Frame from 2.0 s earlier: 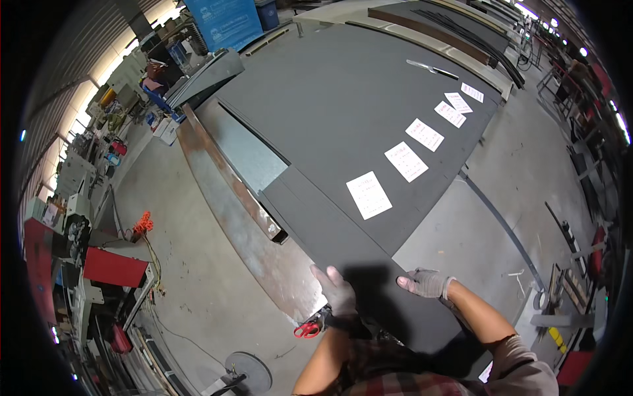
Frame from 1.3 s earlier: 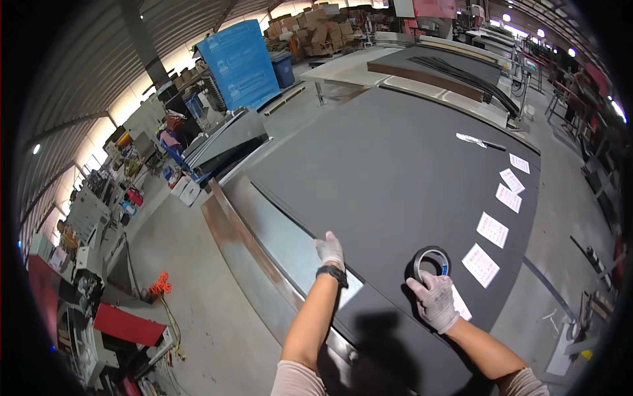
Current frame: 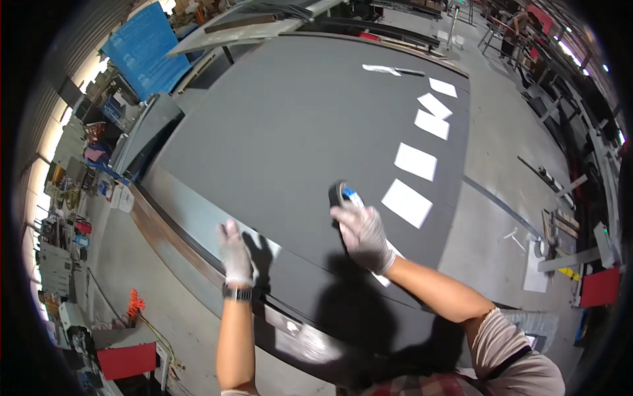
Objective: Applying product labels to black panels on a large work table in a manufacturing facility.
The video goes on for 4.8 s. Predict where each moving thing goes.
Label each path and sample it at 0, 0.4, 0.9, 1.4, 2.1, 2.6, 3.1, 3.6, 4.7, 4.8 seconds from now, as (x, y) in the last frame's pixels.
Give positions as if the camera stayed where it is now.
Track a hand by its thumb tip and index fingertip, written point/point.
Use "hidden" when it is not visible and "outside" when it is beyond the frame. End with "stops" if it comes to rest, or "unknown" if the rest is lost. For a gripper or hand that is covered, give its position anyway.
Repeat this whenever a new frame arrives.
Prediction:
black tape roll: (342, 198) (443, 297) (434, 300) (429, 298) (429, 289) (423, 354) (439, 287) (451, 293) (445, 334) (443, 364)
stack of black foam strips: (381, 322) (404, 331) (405, 320) (401, 322) (391, 323) (394, 333) (399, 324) (484, 344) (493, 362) (490, 366)
white product label: (531, 342) (526, 354) (529, 360) (525, 358) (520, 355) (523, 362) hidden hidden hidden hidden
left hand: (228, 221)/(231, 222) (418, 362)/(404, 352) (399, 338)/(386, 330) (387, 343)/(379, 343) (402, 339)/(400, 331) (418, 361)/(408, 358) (393, 338)/(382, 335) (452, 352)/(426, 341) (436, 372)/(424, 362) (448, 380)/(445, 372)
right hand: (344, 224)/(335, 214) (434, 310)/(434, 301) (421, 322)/(420, 308) (420, 318)/(422, 304) (428, 311)/(430, 302) (427, 367)/(430, 344) (425, 305)/(432, 297) (449, 341)/(445, 312) (458, 366)/(444, 353) (462, 380)/(444, 382)

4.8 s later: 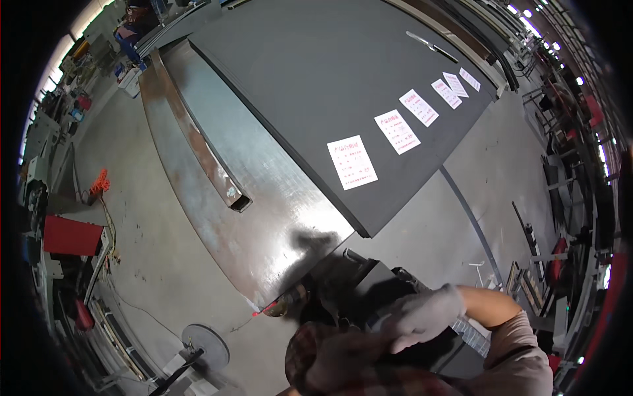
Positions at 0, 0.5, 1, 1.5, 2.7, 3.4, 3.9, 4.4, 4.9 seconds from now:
black tape roll: (381, 322) (372, 314) (366, 309) (394, 261) (445, 298) (368, 257) (450, 282) (454, 279) (449, 267)
stack of black foam strips: (430, 356) (423, 344) (430, 332) (434, 343) (432, 335) (313, 248) (204, 112) stops
white product label: (352, 162) (352, 162) (352, 162) (352, 162) (352, 162) (352, 162) (352, 162) (337, 161) (330, 160)
left hand: (376, 352)/(376, 342) (352, 316)/(357, 316) (341, 324)/(344, 323) (379, 260)/(376, 256) (337, 246)/(286, 241) (324, 302)/(346, 293) (298, 284)/(332, 273) (340, 176)/(333, 169) (362, 164)/(356, 162)
right hand: (397, 354)/(374, 347) (393, 278)/(377, 264) (361, 329)/(369, 305) (390, 271)/(389, 268) (435, 308)/(435, 299) (308, 299)/(332, 246) (440, 285)/(443, 278) (449, 279)/(447, 276) (368, 198)/(363, 209)

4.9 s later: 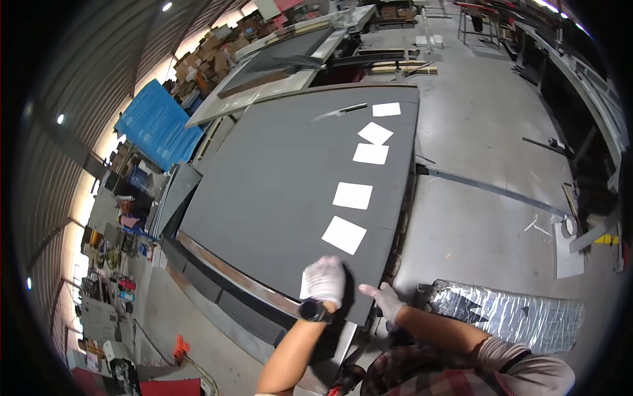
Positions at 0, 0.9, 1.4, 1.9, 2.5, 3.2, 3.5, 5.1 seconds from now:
black tape roll: (480, 278) (433, 278) (394, 294) (389, 288) (418, 274) (366, 275) (377, 271) (421, 248)
stack of black foam strips: (252, 267) (297, 276) (294, 276) (290, 274) (279, 277) (279, 279) (279, 280) (295, 272)
white product label: (311, 284) (388, 312) (395, 314) (402, 316) (394, 312) hidden hidden (400, 310)
left hand: (336, 270)/(333, 270) (410, 338)/(411, 333) (395, 292)/(384, 268) (395, 294)/(374, 270) (370, 290)/(358, 268) unknown
right hand: (360, 287)/(371, 288) (432, 300)/(434, 291) (387, 357)/(379, 325) (392, 346)/(382, 314) (414, 310)/(405, 284) (369, 335)/(362, 292) (378, 326)/(371, 288) (416, 293)/(409, 259)

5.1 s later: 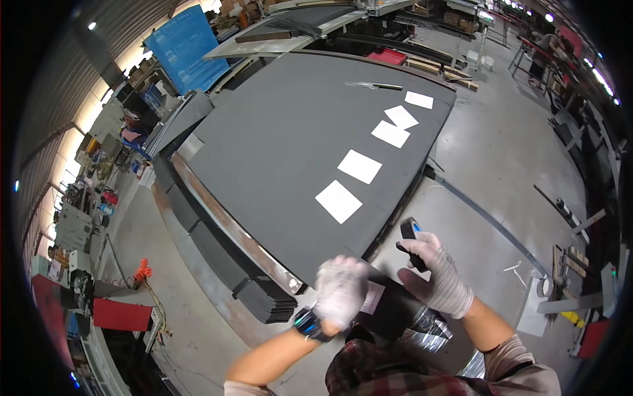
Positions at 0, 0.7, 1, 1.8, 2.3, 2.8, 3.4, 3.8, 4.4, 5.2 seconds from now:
black tape roll: (413, 241) (408, 255) (408, 258) (391, 290) (407, 284) (422, 278) (403, 254) (406, 244) (316, 334) (394, 277)
stack of black foam strips: (277, 223) (280, 235) (276, 239) (275, 241) (278, 235) (281, 240) (317, 261) (310, 255) (312, 253) (318, 259)
white product label: (369, 297) (357, 296) (355, 296) (355, 296) (356, 293) (377, 312) (427, 342) (419, 335) (427, 341) (436, 347)
left hand: (362, 282)/(358, 275) (352, 303)/(322, 302) (347, 310)/(322, 307) (370, 321)/(368, 313) (354, 318)/(349, 319) (373, 327)/(364, 309) (347, 313)/(336, 305) (324, 343)/(326, 347) (325, 324)/(336, 327) (360, 308)/(348, 299)
right hand: (393, 285)/(398, 248) (381, 286)/(392, 261) (393, 290)/(394, 266) (379, 318)/(384, 305) (372, 327)/(365, 320) (393, 298)/(396, 282) (384, 286)/(395, 264) (394, 279)/(385, 281) (359, 324)/(361, 307) (382, 291)/(390, 289)

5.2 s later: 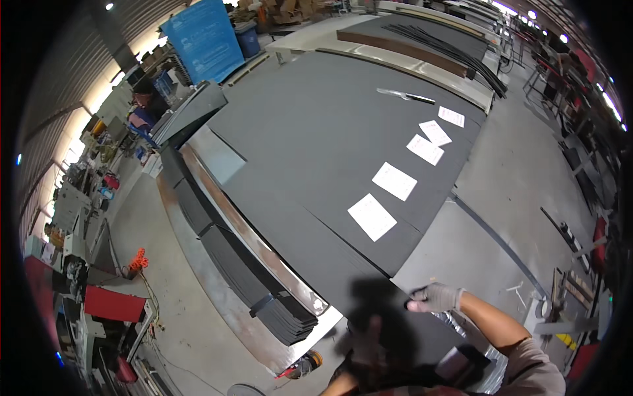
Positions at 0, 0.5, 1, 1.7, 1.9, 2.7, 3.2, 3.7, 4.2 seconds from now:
black tape roll: (419, 295) (430, 284) (426, 284) (394, 336) (407, 326) (443, 291) (418, 340) (414, 332) (411, 326)
stack of black foam strips: (341, 272) (403, 322) (404, 320) (401, 317) (404, 319) (457, 361) (464, 358) (461, 360) (460, 353)
left hand: (380, 324)/(367, 314) (378, 315)/(375, 316) (374, 344)/(371, 344) (391, 341)/(380, 342) (377, 329)/(372, 340) (410, 351)/(404, 342) (402, 361)/(405, 368) (406, 340)/(401, 335) (384, 361)/(379, 356)
right hand: (408, 309)/(412, 307) (412, 308)/(423, 287) (422, 301)/(421, 293) (398, 338)/(391, 324) (420, 320)/(416, 317) (433, 343)/(428, 315) (428, 353)/(408, 352) (424, 305)/(409, 300) (402, 351)/(404, 332)

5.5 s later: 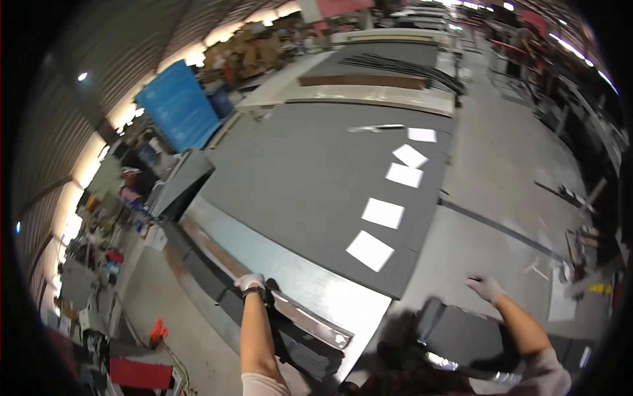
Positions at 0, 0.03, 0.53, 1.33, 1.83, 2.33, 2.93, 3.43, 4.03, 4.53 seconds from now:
black tape roll: (476, 282) (501, 285) (500, 321) (455, 315) (355, 286) (435, 275) (495, 261) (439, 284) (435, 289) hidden
stack of black foam strips: (224, 295) (224, 295) (224, 295) (260, 277) (246, 279) (252, 277) stops
stack of black foam strips: (500, 345) (500, 345) (506, 352) (347, 355) (229, 273) (257, 257) (265, 251) (259, 255) stops
rusty square metal tube: (247, 277) (280, 261) (303, 237) stops
left hand: (295, 263)/(274, 265) (294, 264)/(277, 265) (420, 308)/(408, 310) (280, 291)/(269, 302) (270, 290)/(261, 287) (313, 321)/(292, 314) (303, 293)/(315, 293) (267, 311)/(242, 315) (363, 305)/(341, 292) (411, 239)/(407, 230)
right hand: (483, 290)/(485, 286) (494, 284)/(494, 283) (496, 329)/(496, 329) (434, 351)/(435, 316) (359, 308)/(352, 304) (520, 319)/(520, 321) (489, 267)/(490, 266) (430, 269)/(432, 278) (430, 268)/(426, 281) (424, 272)/(423, 275)

